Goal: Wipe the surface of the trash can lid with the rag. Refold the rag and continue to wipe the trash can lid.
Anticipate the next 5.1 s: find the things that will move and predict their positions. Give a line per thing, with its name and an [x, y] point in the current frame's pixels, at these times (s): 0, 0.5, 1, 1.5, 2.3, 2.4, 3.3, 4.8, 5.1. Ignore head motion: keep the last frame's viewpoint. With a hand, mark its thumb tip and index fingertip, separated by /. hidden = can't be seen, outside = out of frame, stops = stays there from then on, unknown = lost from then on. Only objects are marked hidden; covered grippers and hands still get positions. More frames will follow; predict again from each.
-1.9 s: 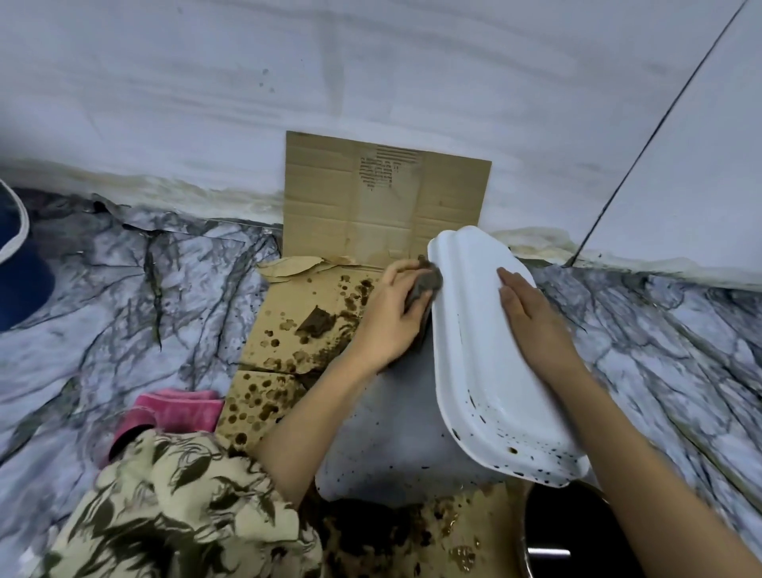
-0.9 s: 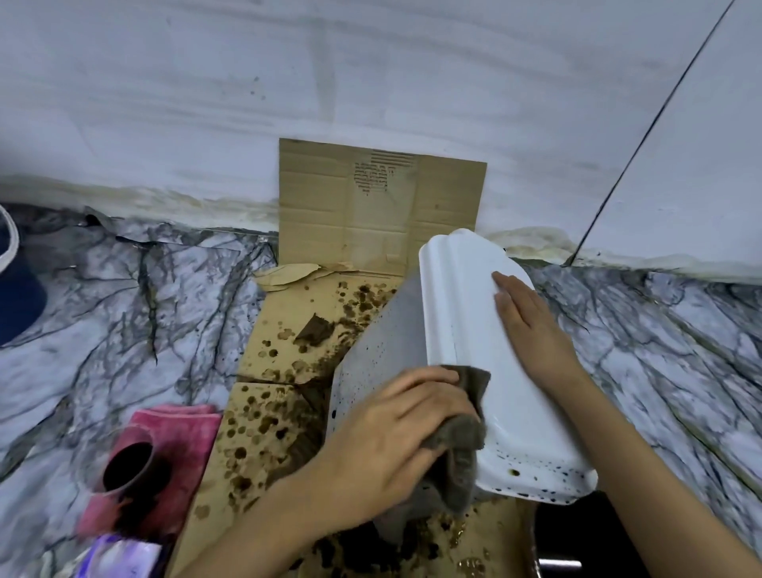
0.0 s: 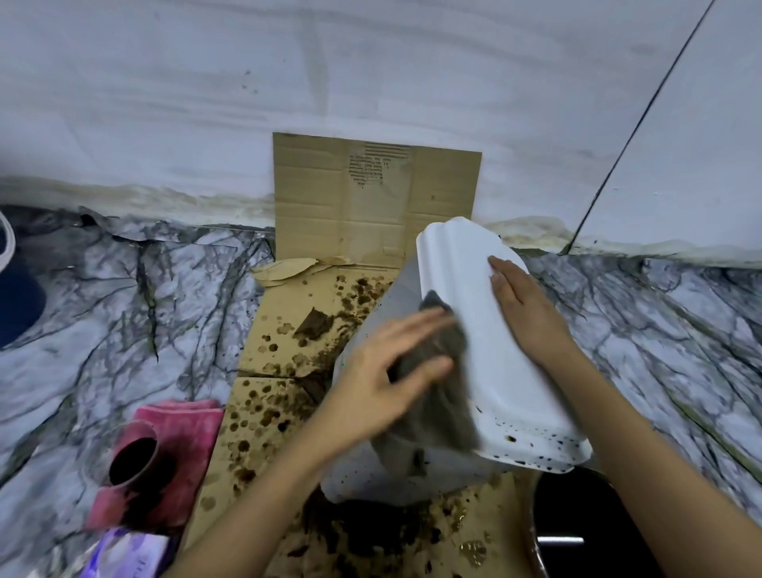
gray pedal trash can with white lid: [458, 369] [457, 364] [447, 368] [443, 368] [433, 359] [429, 360] [386, 506] [381, 539] [381, 539]
dark gray-brown rag: [429, 387] [428, 393] [395, 355] [385, 347] [401, 231] [403, 217] [362, 341] [380, 296] [325, 300]
left hand: [454, 367]/[455, 312] [458, 413]/[444, 324] [426, 349]/[418, 280] [410, 326]/[418, 285] [404, 227]/[409, 237] [402, 214]/[403, 231] [296, 236]/[288, 220] [321, 320]/[316, 314] [287, 106]/[303, 125]
right hand: [495, 279]/[490, 260] [490, 276]/[485, 258] [472, 275]/[469, 254] [466, 277]/[464, 254] [452, 276]/[452, 252] [437, 277]/[438, 252] [470, 278]/[439, 285] [426, 320]/[403, 288] [408, 249]/[409, 234]

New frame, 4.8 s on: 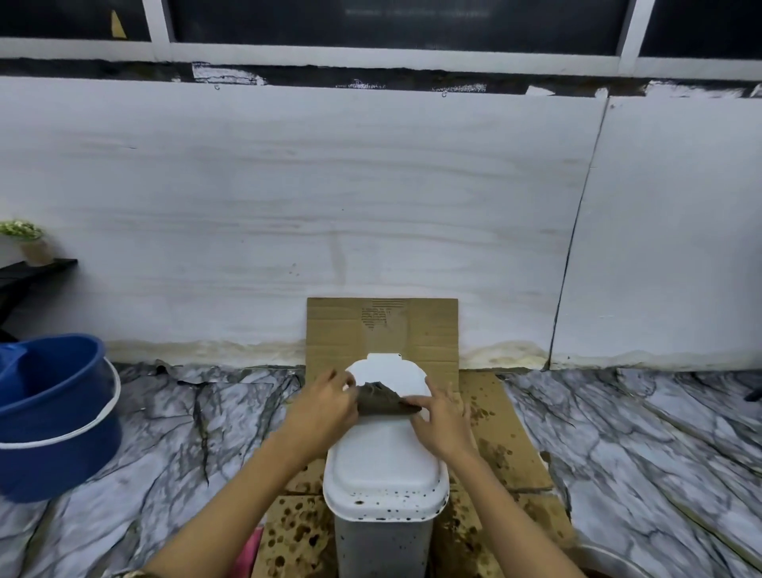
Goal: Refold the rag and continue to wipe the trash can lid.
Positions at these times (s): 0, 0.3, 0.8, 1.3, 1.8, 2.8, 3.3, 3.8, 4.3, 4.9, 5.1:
gray pedal trash can with white lid: [385, 465] [385, 465] [385, 465] [385, 465] [385, 465] [386, 457] [388, 452] [392, 451] [395, 436] stops
dark gray-brown rag: [383, 400] [355, 398] [384, 344] [379, 379] [378, 427] [381, 384] [423, 453] [417, 410] [385, 355] [431, 403] [422, 369]
left hand: [352, 413]/[349, 410] [341, 321]/[346, 326] [328, 299]/[345, 300] [338, 332]/[340, 349] [335, 377]/[344, 384] [356, 407]/[352, 393] [354, 414]/[359, 405] [351, 416]/[359, 409] [355, 416]/[362, 407] stops
right hand: [413, 415]/[398, 396] [392, 371]/[394, 364] [422, 317]/[425, 316] [420, 329]/[435, 346] [413, 392]/[418, 392] [381, 401]/[383, 381] [433, 474]/[426, 453] [425, 417]/[424, 405] [388, 359]/[387, 352] [432, 414]/[427, 404] [417, 367]/[413, 370]

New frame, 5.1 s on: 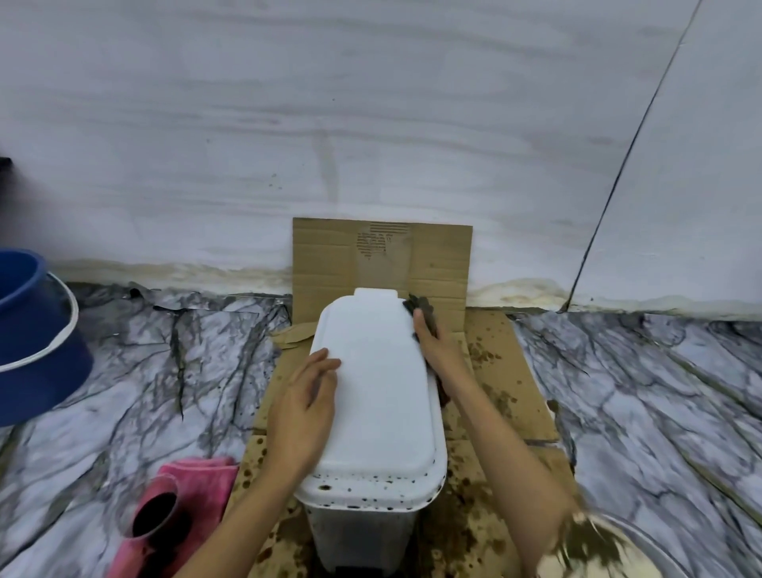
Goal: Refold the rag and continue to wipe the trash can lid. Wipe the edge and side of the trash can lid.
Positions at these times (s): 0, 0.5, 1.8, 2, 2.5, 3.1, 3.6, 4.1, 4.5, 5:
gray pedal trash can with white lid: [371, 431] [368, 434] [360, 447] [357, 458] [359, 441] [377, 413] [376, 405] stops
dark gray-brown rag: [421, 313] [436, 398] [444, 458] [406, 464] [384, 429] [392, 359] [374, 342] [463, 406] [454, 416] [459, 383]
left hand: [329, 373]/[342, 363] [321, 375]/[338, 366] [320, 382]/[335, 366] [328, 376]/[343, 366] [325, 376]/[351, 367] [351, 306]/[370, 305] [347, 302]/[367, 303] [338, 316]/[359, 314] stops
right hand: [415, 312]/[410, 313] [441, 406]/[425, 416] [437, 455]/[428, 456] [408, 473]/[408, 451] [354, 440]/[342, 412] [361, 362]/[352, 350] [353, 366]/[346, 344] [459, 351]/[457, 342] [459, 373]/[462, 356] [452, 327]/[440, 325]

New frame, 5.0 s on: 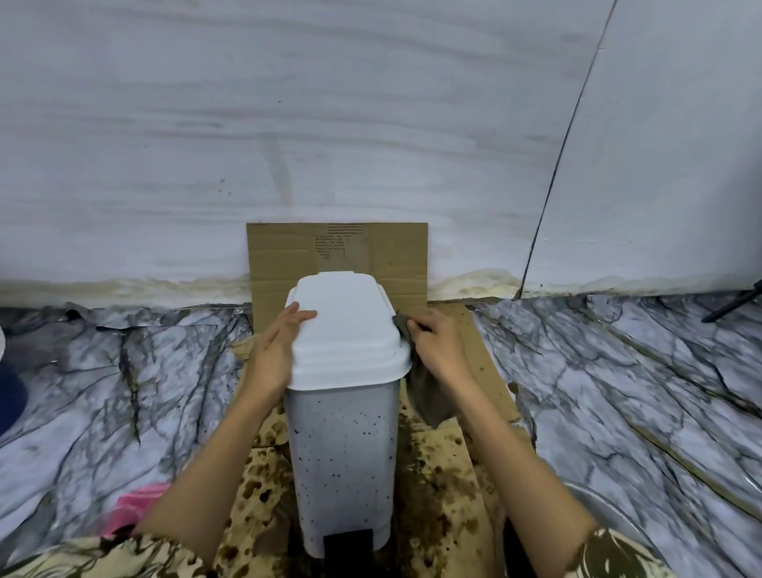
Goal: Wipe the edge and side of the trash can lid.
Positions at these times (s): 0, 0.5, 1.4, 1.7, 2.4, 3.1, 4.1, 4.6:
gray pedal trash can with white lid: [345, 405] [344, 411] [345, 412] [342, 412] [343, 409] [340, 415] [333, 451] [359, 436]
dark gray-brown rag: [423, 375] [433, 400] [423, 367] [421, 404] [413, 412] [351, 402] [328, 434] [298, 479]
left hand: [296, 319]/[319, 316] [296, 325]/[318, 321] [293, 329]/[316, 324] [293, 329]/[316, 323] [294, 324]/[317, 321] [298, 335]/[321, 325] [345, 398]/[311, 353] [299, 442]/[310, 409]
right hand: [412, 323]/[401, 322] [417, 348]/[402, 344] [416, 335]/[396, 326] [419, 373]/[390, 367] [413, 376]/[380, 373] [331, 357]/[344, 324] [351, 381]/[354, 364] [388, 379]/[392, 362]

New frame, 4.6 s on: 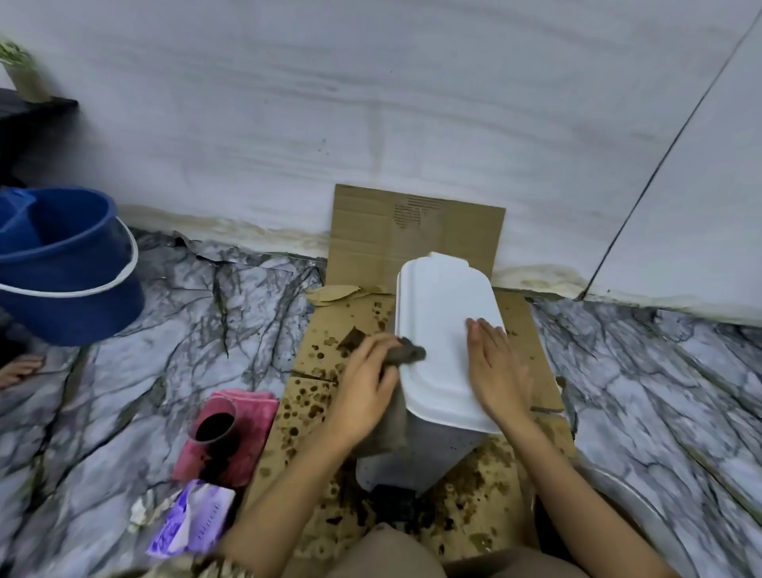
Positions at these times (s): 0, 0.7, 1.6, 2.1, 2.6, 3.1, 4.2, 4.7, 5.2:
gray pedal trash can with white lid: [435, 375] [440, 374] [450, 366] [439, 370] [447, 366] [442, 366] [420, 365] [419, 373] [418, 379]
dark gray-brown rag: [387, 393] [405, 343] [418, 376] [399, 307] [398, 383] [403, 390] [364, 402] [375, 366] [436, 380]
left hand: [392, 365]/[403, 342] [410, 345]/[414, 332] [438, 380]/[435, 367] [419, 303]/[419, 296] [419, 352]/[427, 341] [416, 401]/[423, 386] [373, 396]/[372, 380] [393, 378]/[387, 357] [435, 334]/[434, 318]
right hand: [472, 331]/[471, 321] [485, 330]/[481, 322] [503, 333]/[493, 326] [485, 330]/[485, 323] [494, 331]/[491, 325] [483, 330]/[482, 324] [440, 336]/[442, 330] [436, 333]/[435, 328] [448, 351]/[455, 357]

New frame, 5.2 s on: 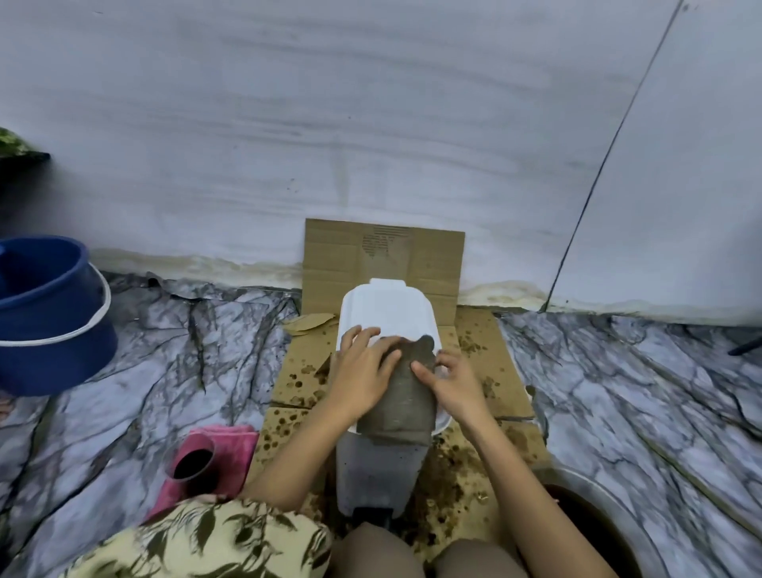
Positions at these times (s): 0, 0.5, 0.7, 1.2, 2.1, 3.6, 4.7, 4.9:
gray pedal trash can with white lid: [385, 393] [384, 392] [381, 392] [371, 390] [343, 367] [334, 369] stops
dark gray-brown rag: [401, 393] [436, 389] [410, 385] [418, 405] [370, 314] [349, 316] [375, 407] [356, 378]
left hand: [396, 351]/[396, 336] [375, 355]/[371, 338] [368, 356]/[368, 341] [350, 362]/[346, 342] [354, 322]/[348, 307] [335, 317]/[334, 301] [314, 318]/[320, 305] [316, 316]/[320, 304]
right hand: [409, 365]/[417, 370] [406, 384]/[415, 346] [371, 407]/[393, 352] [400, 418]/[423, 370] [372, 296]/[366, 291] [357, 292]/[359, 285] [377, 383]/[388, 387] [365, 365]/[362, 348]

